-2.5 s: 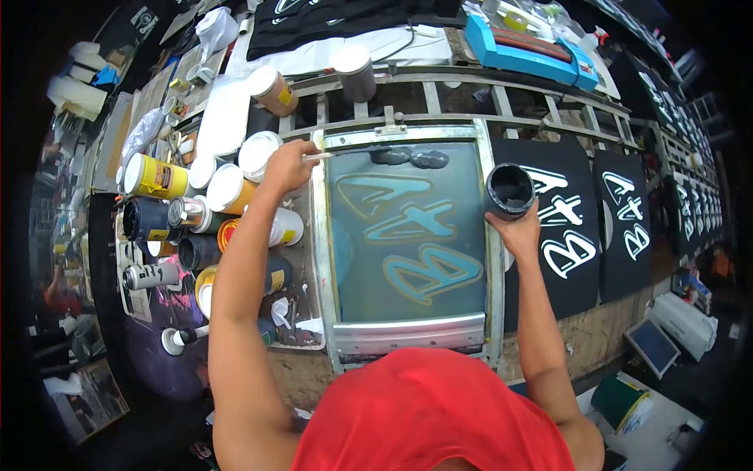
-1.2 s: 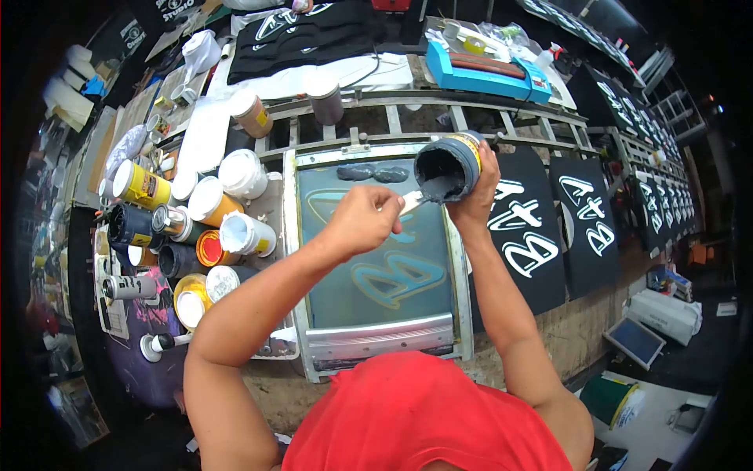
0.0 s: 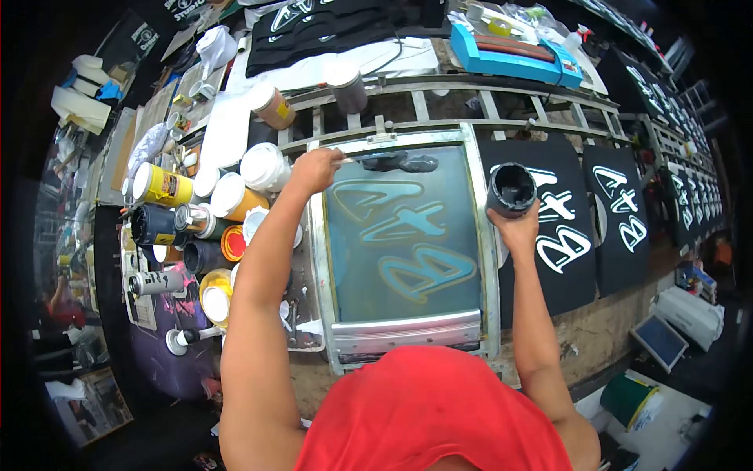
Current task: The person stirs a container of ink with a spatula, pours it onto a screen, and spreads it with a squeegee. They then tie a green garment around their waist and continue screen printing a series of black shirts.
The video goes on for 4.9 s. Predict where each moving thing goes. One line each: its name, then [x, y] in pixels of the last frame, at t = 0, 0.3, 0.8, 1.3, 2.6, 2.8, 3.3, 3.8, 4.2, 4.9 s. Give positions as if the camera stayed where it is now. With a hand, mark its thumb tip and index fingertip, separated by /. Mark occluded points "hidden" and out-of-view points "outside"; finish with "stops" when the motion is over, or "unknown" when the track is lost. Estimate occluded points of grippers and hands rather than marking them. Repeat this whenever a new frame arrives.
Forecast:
dark gray ink jar: [512, 191] [497, 188] [444, 180] [468, 152] [510, 193] [518, 200] [510, 205] [512, 209] [511, 212] [522, 223]
ink-coated spatula: [367, 158] [338, 163] [383, 165] [423, 165] [376, 162] [349, 162] [376, 181] [334, 201] [366, 191] [416, 187]
left hand: [339, 161]/[342, 154] [302, 172]/[305, 166] [322, 167]/[325, 154] [398, 175]/[397, 170] [352, 163]/[355, 155] [329, 166]/[330, 159] [361, 222]/[366, 205] [335, 239]/[332, 223] [358, 236]/[360, 218] [415, 220]/[411, 211]
right hand: [491, 208]/[522, 191] [478, 208]/[508, 187] [444, 196]/[470, 154] [459, 155]/[503, 122] [489, 212]/[522, 192] [498, 218]/[528, 199] [489, 223]/[520, 204] [491, 225]/[522, 207] [488, 227]/[519, 209] [500, 238]/[532, 224]

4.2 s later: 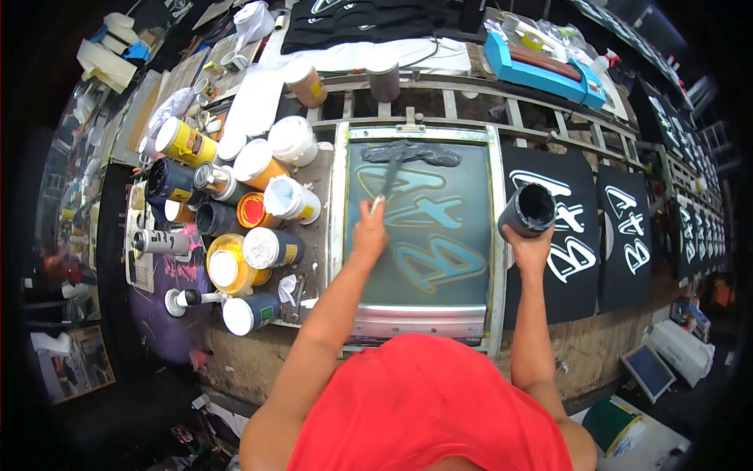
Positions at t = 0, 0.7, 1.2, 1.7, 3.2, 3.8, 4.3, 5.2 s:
dark gray ink jar: [528, 212] [538, 223] [543, 232] [547, 237] [294, 298] [268, 288] [289, 254] hidden
ink-coated spatula: [389, 177] [438, 180] [425, 172] [466, 184] [221, 350] [221, 350] hidden hidden
left hand: [378, 218]/[382, 200] [435, 209]/[433, 201] [415, 210]/[416, 197] [458, 212]/[458, 200] [241, 427]/[242, 409] outside/[302, 462] outside outside
right hand: [506, 223]/[536, 211] [516, 235]/[547, 226] [521, 242]/[551, 231] [522, 246]/[555, 234] [295, 320]/[295, 285] [270, 310]/[267, 273] [289, 279]/[303, 256] [227, 353]/[228, 350]

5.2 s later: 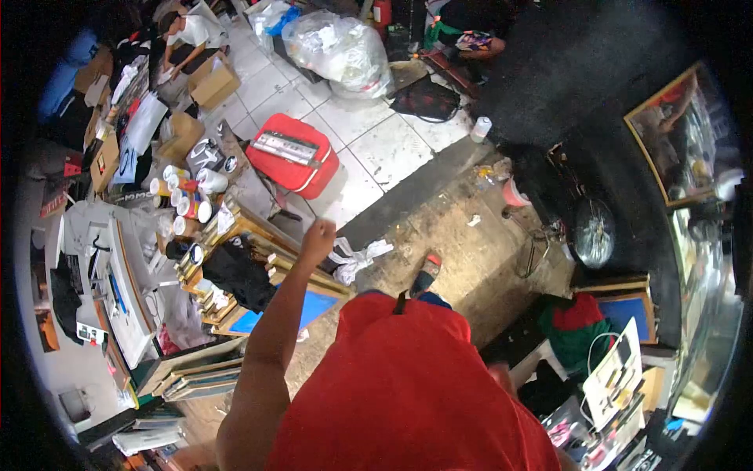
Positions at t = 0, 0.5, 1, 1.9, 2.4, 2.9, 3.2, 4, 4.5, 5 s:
green garment with reflective stripes: [440, 21] [440, 21] [440, 21] [448, 11] [455, 10] outside outside outside outside outside
left hand: [333, 224]/[331, 228] [389, 243]/[388, 248] [413, 94]/[410, 103] [458, 82]/[450, 84] [446, 121]/[440, 123] [396, 36]/[391, 40] outside outside [296, 10]/[268, 15] [279, 59]/[267, 69]
right hand: [482, 364]/[482, 366] [502, 103]/[503, 103] [474, 52]/[477, 54] [463, 23]/[470, 27] [469, 9]/[475, 13] unknown

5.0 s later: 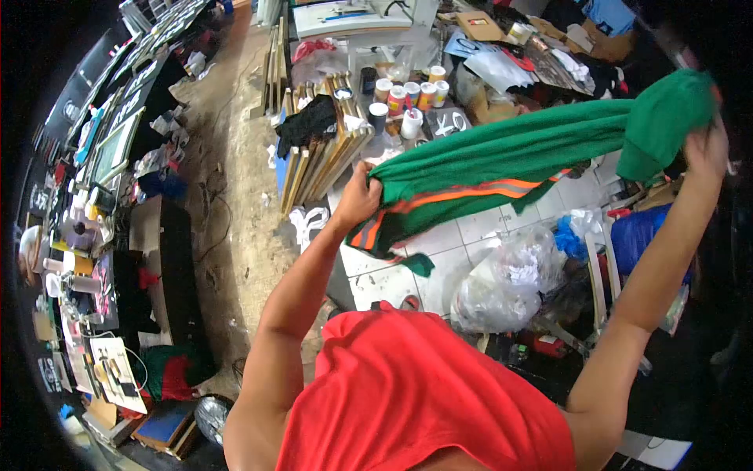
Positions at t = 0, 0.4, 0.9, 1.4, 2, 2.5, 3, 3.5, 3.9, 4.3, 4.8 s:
green garment with reflective stripes: [500, 159] [315, 191] [203, 230] [188, 168] [166, 190] [205, 245] [208, 248] [190, 228] [156, 253] [148, 235] [134, 223]
left hand: [377, 176]/[370, 163] [250, 240]/[246, 183] [157, 220]/[150, 203] [210, 222]/[209, 212] [124, 244]/[132, 247] [181, 339]/[191, 351] [183, 312]/[194, 325] [183, 279]/[192, 288] [171, 260]/[171, 274] [181, 248]/[186, 246] [186, 277]/[190, 272]
right hand: [708, 97]/[696, 79] [431, 169]/[428, 135] [282, 214]/[284, 205] [158, 137]/[155, 138] [203, 118]/[211, 117] [286, 207]/[299, 206] [241, 220]/[250, 217] [217, 179]/[224, 176] [146, 236]/[151, 250] [134, 254]/[140, 255] [111, 240]/[116, 243]

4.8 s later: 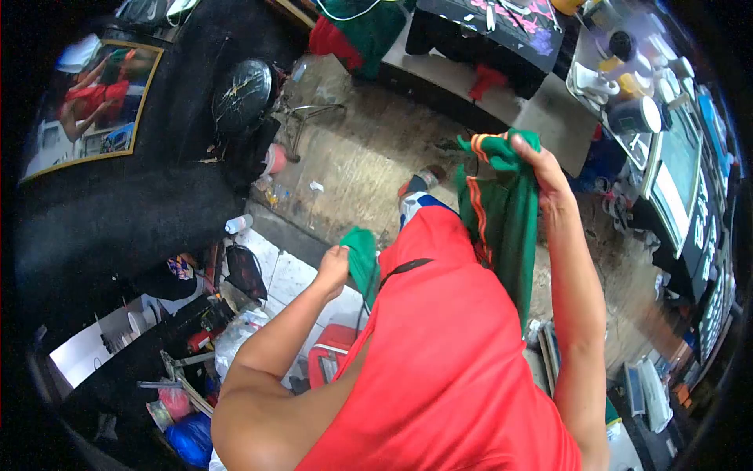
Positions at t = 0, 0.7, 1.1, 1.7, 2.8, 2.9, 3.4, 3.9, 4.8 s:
green garment with reflective stripes: [500, 212] [527, 250] [519, 192] [374, 241] [341, 260] [328, 260] [410, 266] [421, 282] [459, 278]
left hand: [345, 240]/[352, 244] [266, 254]/[275, 259] [351, 193]/[353, 197] [336, 188]/[354, 174] [331, 264]/[309, 244] [317, 276]/[304, 261] [358, 389]/[355, 389] [379, 327]/[376, 307] [373, 327]/[379, 320]
right hand: [512, 140]/[504, 142] [575, 218]/[569, 211] [502, 158]/[502, 144] [418, 278]/[416, 263] [337, 234]/[334, 233] [337, 231]/[325, 227] [382, 218]/[374, 209] [400, 240]/[381, 215] [448, 239]/[433, 224]

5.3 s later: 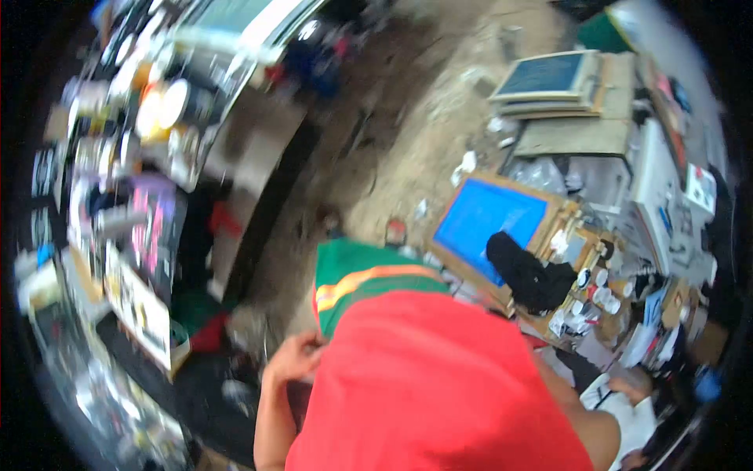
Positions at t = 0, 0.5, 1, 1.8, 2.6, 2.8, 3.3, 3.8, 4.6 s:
green garment with reflective stripes: [371, 277] [363, 214] [368, 165] [371, 79] [374, 49] [379, 51] [333, 23] stops
aluminum squeegee: hidden [297, 2] [297, 2] [297, 2] [297, 2] [297, 2] [297, 2] [293, 2] outside
left hand: [328, 345]/[323, 341] [267, 267]/[267, 260] [251, 228]/[260, 229] [365, 81]/[359, 98] [314, 82]/[312, 95] [344, 76]/[349, 86] [293, 31]/[291, 36] [246, 30]/[241, 30] [185, 11]/[186, 7]
right hand: [473, 344]/[471, 338] [428, 316]/[428, 305] [440, 175]/[439, 182] [473, 57]/[468, 64] [424, 6]/[428, 11] [425, 3]/[431, 6] outside outside outside

